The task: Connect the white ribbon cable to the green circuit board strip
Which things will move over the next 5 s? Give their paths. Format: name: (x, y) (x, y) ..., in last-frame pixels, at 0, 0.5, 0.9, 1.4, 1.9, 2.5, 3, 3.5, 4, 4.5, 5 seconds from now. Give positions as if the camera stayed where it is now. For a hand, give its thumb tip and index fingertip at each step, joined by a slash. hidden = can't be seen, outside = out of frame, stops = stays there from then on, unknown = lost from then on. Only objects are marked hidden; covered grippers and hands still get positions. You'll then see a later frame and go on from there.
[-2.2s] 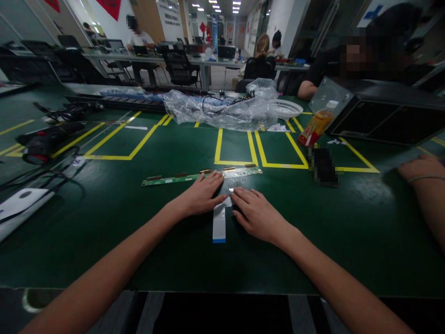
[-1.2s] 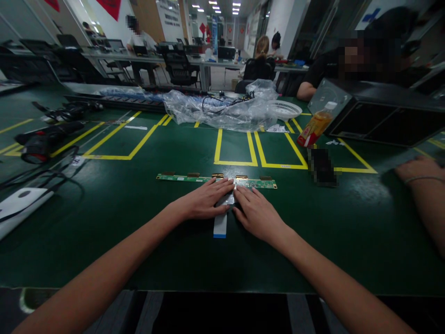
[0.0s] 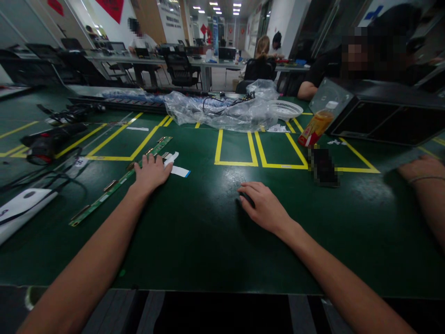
green circuit board strip: (128, 175) (128, 175) (125, 176) (156, 172) (218, 182) (218, 182) (209, 180) (122, 177) stops
white ribbon cable: (174, 167) (228, 212) (227, 213) (228, 215) (218, 224) (224, 218) (224, 211) (169, 166) (218, 203) (224, 212) (224, 217)
left hand: (172, 161)/(161, 156) (231, 200)/(234, 185) (166, 161)/(151, 158) (192, 171)/(184, 163) (233, 207)/(237, 189) (235, 212)/(238, 188) (230, 201)/(238, 187) (168, 161)/(158, 156) (221, 196)/(224, 179) (206, 177)/(205, 170) (166, 162)/(149, 157)
right hand: (241, 198)/(236, 192) (236, 209)/(229, 193) (237, 209)/(231, 191) (237, 210)/(232, 191) (233, 211)/(229, 197) (237, 209)/(233, 192) (245, 196)/(238, 188) (245, 197)/(239, 190) (242, 199)/(235, 193) (237, 208)/(228, 193) (237, 209)/(228, 194)

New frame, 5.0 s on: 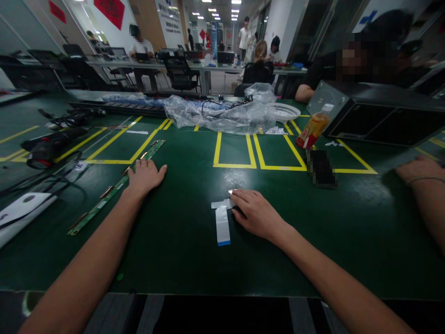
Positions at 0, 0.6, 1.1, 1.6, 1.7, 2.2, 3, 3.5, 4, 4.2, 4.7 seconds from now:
green circuit board strip: (124, 180) (134, 177) (163, 173) (214, 184) (214, 183) (211, 183) (207, 184) (123, 181) stops
white ribbon cable: (222, 219) (219, 217) (218, 218) (215, 220) (214, 219) (215, 220) (224, 214) (165, 167) (201, 187) (227, 218) (226, 216)
left hand: (165, 165)/(148, 160) (170, 164)/(158, 159) (193, 172)/(189, 164) (229, 207)/(235, 190) (229, 208)/(235, 190) unknown
right hand: (235, 211)/(226, 196) (235, 214)/(228, 196) (234, 214)/(228, 196) (230, 214)/(230, 195) (231, 214)/(230, 195) (229, 214)/(230, 194) (240, 198)/(234, 194) (242, 199)/(235, 197) (240, 201)/(232, 194) (237, 207)/(229, 192) (240, 205)/(232, 192)

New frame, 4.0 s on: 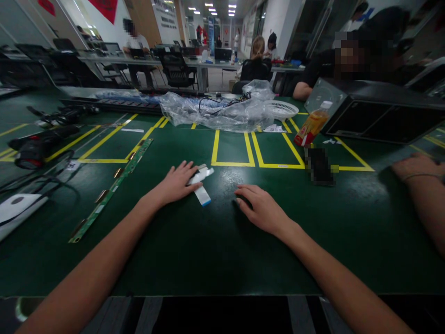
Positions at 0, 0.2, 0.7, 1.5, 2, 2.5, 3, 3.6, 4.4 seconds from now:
green circuit board strip: (118, 182) (118, 182) (118, 182) (165, 170) (215, 184) (215, 184) (160, 176) (116, 181) (108, 183)
white ribbon cable: (200, 186) (226, 217) (225, 215) (221, 219) (214, 221) (217, 221) (197, 180) (172, 170) (221, 212)
left hand: (201, 183)/(199, 167) (229, 211)/(233, 186) (156, 163)/(144, 161) (191, 174)/(191, 165) (226, 206)/(234, 190) (225, 207)/(233, 189) (196, 174)/(194, 164) (171, 166)/(160, 160) (159, 163)/(150, 158)
right hand: (239, 200)/(231, 193) (236, 206)/(228, 191) (239, 204)/(231, 191) (233, 212)/(227, 195) (225, 217)/(228, 195) (231, 212)/(228, 193) (241, 197)/(235, 188) (240, 198)/(233, 191) (233, 210)/(227, 191)

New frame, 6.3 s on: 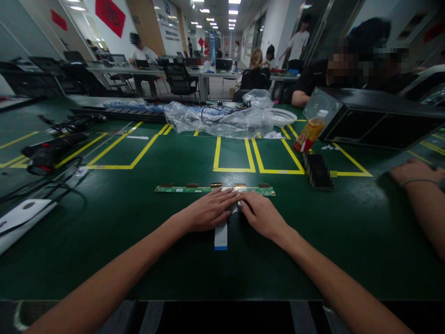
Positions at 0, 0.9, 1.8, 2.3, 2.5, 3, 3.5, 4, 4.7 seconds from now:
green circuit board strip: (215, 190) (123, 188) (133, 187) (201, 187) (212, 188) (215, 189) (215, 189) (141, 185) (130, 184)
white ribbon cable: (222, 227) (185, 182) (223, 218) (218, 223) (217, 226) (218, 224) (223, 225) (180, 177) (190, 181)
left hand: (231, 214)/(241, 200) (187, 177)/(179, 167) (169, 169)/(161, 169) (226, 202)/(225, 185) (227, 207)/(232, 193) (228, 211)/(233, 195) (228, 211)/(235, 194) (178, 172)/(174, 165) (189, 178)/(182, 168)
right hand: (241, 203)/(234, 199) (241, 202)/(234, 198) (239, 211)/(231, 197) (234, 217)/(226, 202) (233, 218)/(227, 202) (233, 216)/(232, 199) (237, 212)/(231, 196) (241, 203)/(236, 192) (239, 207)/(234, 195)

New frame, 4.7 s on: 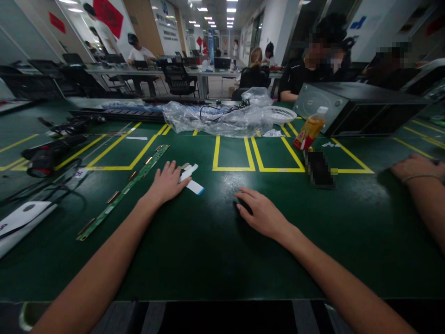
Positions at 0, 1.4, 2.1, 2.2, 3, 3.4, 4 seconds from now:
green circuit board strip: (130, 185) (145, 184) (215, 190) (215, 190) (217, 190) (211, 188) (127, 187)
white ribbon cable: (191, 181) (224, 222) (222, 229) (218, 228) (223, 227) (227, 221) (171, 172)
left hand: (189, 178)/(182, 168) (181, 174)/(172, 167) (229, 216)/(237, 194) (228, 216)/(237, 195) (227, 214)/(237, 195) (228, 205)/(236, 192) (168, 168)/(158, 162)
right hand: (239, 206)/(234, 195) (235, 214)/(229, 199) (231, 219)/(230, 201) (229, 219)/(231, 201) (232, 215)/(233, 200) (246, 197)/(240, 193) (244, 199)/(239, 195)

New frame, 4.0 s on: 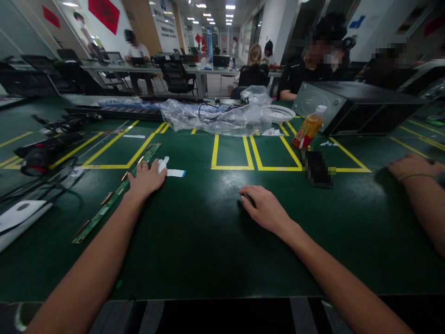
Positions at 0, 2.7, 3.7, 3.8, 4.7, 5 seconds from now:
green circuit board strip: (124, 186) (122, 183) (179, 176) (206, 183) (212, 187) (171, 177)
white ribbon cable: (169, 171) (222, 218) (221, 218) (219, 224) (220, 224) (204, 191)
left hand: (166, 167)/(156, 161) (225, 209)/(233, 189) (203, 186)/(203, 175) (220, 200)/(225, 186) (228, 209)/(237, 195) (204, 185)/(206, 173)

